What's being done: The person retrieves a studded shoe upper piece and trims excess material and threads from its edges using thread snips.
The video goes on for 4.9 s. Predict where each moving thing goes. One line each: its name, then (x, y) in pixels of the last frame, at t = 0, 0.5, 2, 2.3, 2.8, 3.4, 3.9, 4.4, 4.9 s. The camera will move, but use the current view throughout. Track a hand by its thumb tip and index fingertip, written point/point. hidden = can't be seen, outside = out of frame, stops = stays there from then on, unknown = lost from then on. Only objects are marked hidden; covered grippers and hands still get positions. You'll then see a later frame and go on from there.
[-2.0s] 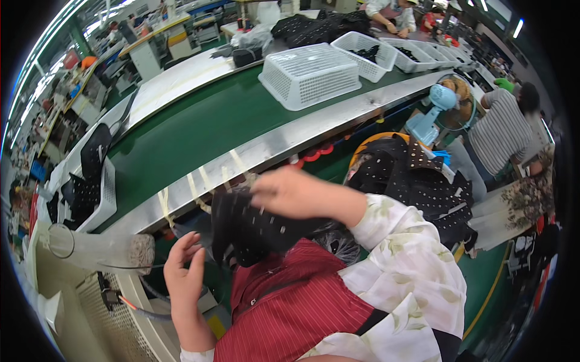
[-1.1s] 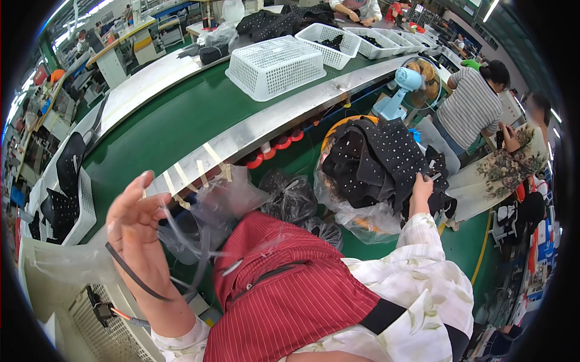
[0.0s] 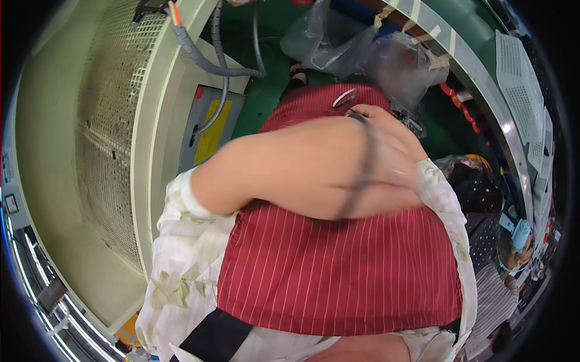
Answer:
thin tape roll ring: (344, 98) (374, 108) outside hidden hidden hidden hidden hidden hidden
narrow black tape strip: (365, 167) (315, 157) (457, 88) (414, 53) outside (351, 40) (328, 48) (332, 51) (326, 57)
left hand: (405, 207)/(394, 209) (241, 159)/(244, 165) outside unknown
right hand: (346, 118)/(344, 117) (364, 124)/(368, 121) (425, 82)/(429, 76) (422, 97)/(425, 97) (392, 82)/(395, 82) (387, 117)/(389, 115) (413, 138)/(416, 132) (423, 124)/(424, 116) (414, 102)/(414, 95)

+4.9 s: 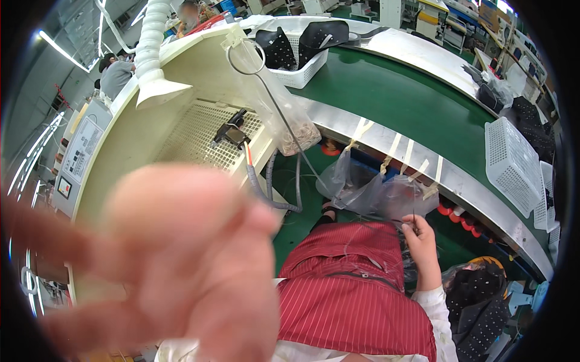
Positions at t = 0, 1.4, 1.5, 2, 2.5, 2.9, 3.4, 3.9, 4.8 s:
thread snips: hidden (474, 199) (472, 201) (435, 215) (384, 229) (418, 224) (469, 240) (489, 247) (495, 219)
narrow black tape strip: (340, 201) (401, 188) (377, 182) (355, 214) (353, 217) (363, 207) (376, 205) (383, 221) (292, 130)
left hand: (319, 185)/(305, 103) (333, 219)/(333, 225) (329, 215)/(330, 220) (360, 179)/(366, 185) (322, 168)/(325, 171) (310, 180)/(315, 182) (288, 195)/(288, 194) (157, 167)/(156, 166) (368, 232)/(375, 230)
right hand: (403, 228)/(404, 222) (472, 188)/(468, 183) (469, 191)/(465, 187) (354, 233)/(359, 218) (370, 240)/(369, 239) (404, 222)/(402, 223) (472, 214)/(470, 216) (490, 245)/(490, 242) (483, 215)/(483, 213)

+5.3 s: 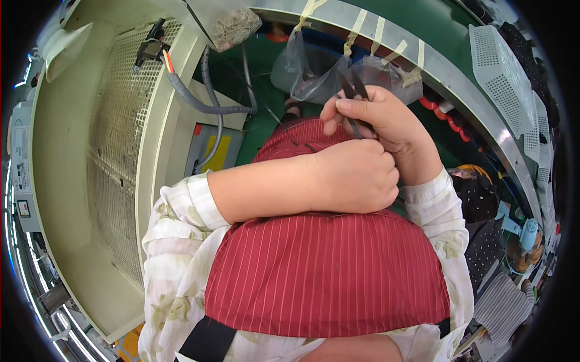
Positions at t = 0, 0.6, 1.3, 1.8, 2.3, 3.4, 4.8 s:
thread snips: (355, 92) (415, 62) (475, 89) (496, 115) (485, 115) (491, 114) (443, 76)
narrow black tape strip: (354, 127) (380, 94) (452, 95) (469, 117) (476, 110) (473, 113) (408, 106)
left hand: (372, 193)/(367, 186) (369, 180)/(365, 175) (404, 158)/(414, 154) (458, 33)/(470, 31) (507, 42)/(501, 34) unknown
right hand: (338, 101)/(327, 115) (398, 55)/(380, 54) (467, 75)/(459, 74) (493, 106)/(489, 103) (482, 104)/(482, 103) (489, 102)/(487, 104) (432, 69)/(428, 67)

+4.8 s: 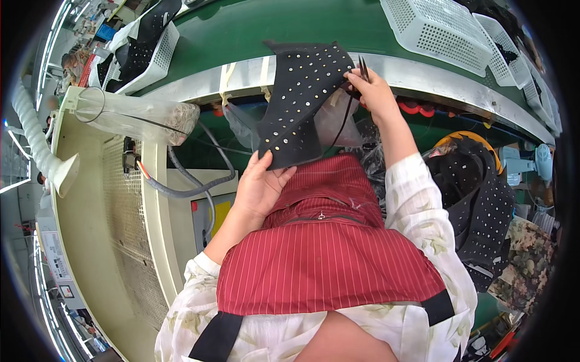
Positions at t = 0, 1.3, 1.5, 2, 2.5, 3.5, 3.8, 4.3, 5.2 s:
black studded shoe upper: (299, 100) (316, 161) (308, 163) (332, 159) (351, 155) (326, 90) (337, 99) (329, 87) (307, 88)
thread snips: (363, 72) (379, 199) (389, 179) (402, 159) (397, 149) (354, 121) (371, 131) (455, 150) (295, 45)
narrow black tape strip: (343, 122) (160, 122) (154, 122) (153, 125) (156, 124) (148, 120) (147, 122) (388, 151) (310, 82)
left hand: (268, 152)/(274, 142) (319, 127)/(329, 139) (299, 130)/(316, 129) (297, 162)/(302, 156) (313, 182)/(319, 130) (319, 72)/(320, 52) (329, 97)/(328, 74) (319, 84)/(319, 69) (294, 81)/(285, 67)
right hand: (348, 74)/(347, 73) (364, 191)/(355, 181) (370, 180)/(366, 173) (383, 163)/(380, 159) (375, 155)/(371, 154) (343, 108)/(340, 109) (359, 130)/(358, 130) (420, 153)/(415, 150) (286, 55)/(291, 59)

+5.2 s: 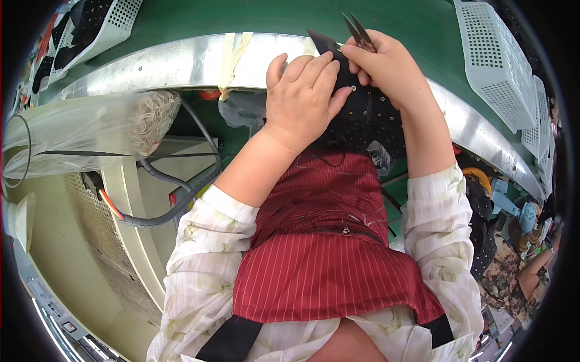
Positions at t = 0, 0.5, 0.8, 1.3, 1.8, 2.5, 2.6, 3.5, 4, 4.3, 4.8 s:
black studded shoe upper: (362, 110) (361, 110) (365, 111) (367, 104) (361, 107) (366, 112) (366, 113) (381, 110) (387, 113) (389, 118) (384, 124)
thread snips: (361, 36) (338, 33) (331, 30) (411, 72) (402, 78) (389, 69) (388, 68) (422, 99) (419, 91) (414, 88) (429, 122)
narrow black tape strip: (369, 104) (368, 105) (366, 106) (361, 68) (362, 69) (351, 62) (351, 63) (389, 86) (395, 89) (378, 79) (405, 113)
left hand: (342, 88)/(336, 65) (339, 92)/(331, 68) (339, 87)/(331, 67) (337, 87)/(327, 70) (332, 88)/(329, 53) (333, 86)/(363, 73) (332, 87)/(366, 74) (364, 115)/(370, 73) (364, 123)/(387, 85) (359, 116)/(397, 89) (364, 106)/(395, 90)
right hand: (343, 48)/(345, 52) (331, 48)/(339, 56) (328, 47)/(340, 56) (392, 83)/(394, 92) (391, 83)/(397, 89) (387, 77)/(394, 82) (387, 77)/(392, 82) (407, 108)/(407, 115) (410, 96)/(410, 98) (411, 95)/(409, 96) (419, 123)/(410, 115)

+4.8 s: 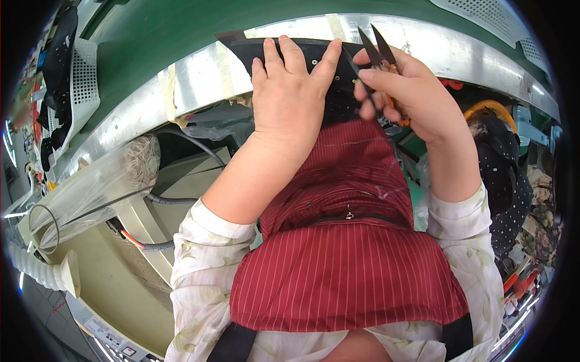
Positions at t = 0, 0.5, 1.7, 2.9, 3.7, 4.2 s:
black studded shoe upper: (340, 86) (347, 74) (357, 87) (330, 213) (312, 262) (311, 264)
thread snips: (383, 63) (426, 43) (403, 41) (405, 181) (342, 253) (330, 253)
narrow black tape strip: (353, 65) (363, 46) (352, 47) (357, 175) (313, 244) (308, 246)
left hand: (310, 76)/(335, 44) (319, 82)/(336, 43) (335, 77)/(365, 53) (324, 182)/(326, 166) (300, 256)/(304, 242) (299, 255)/(303, 245)
right hand: (366, 71)/(360, 64) (402, 52)/(401, 43) (395, 51)/(393, 38) (372, 204)/(362, 181) (354, 262)/(350, 246) (335, 264)/(338, 247)

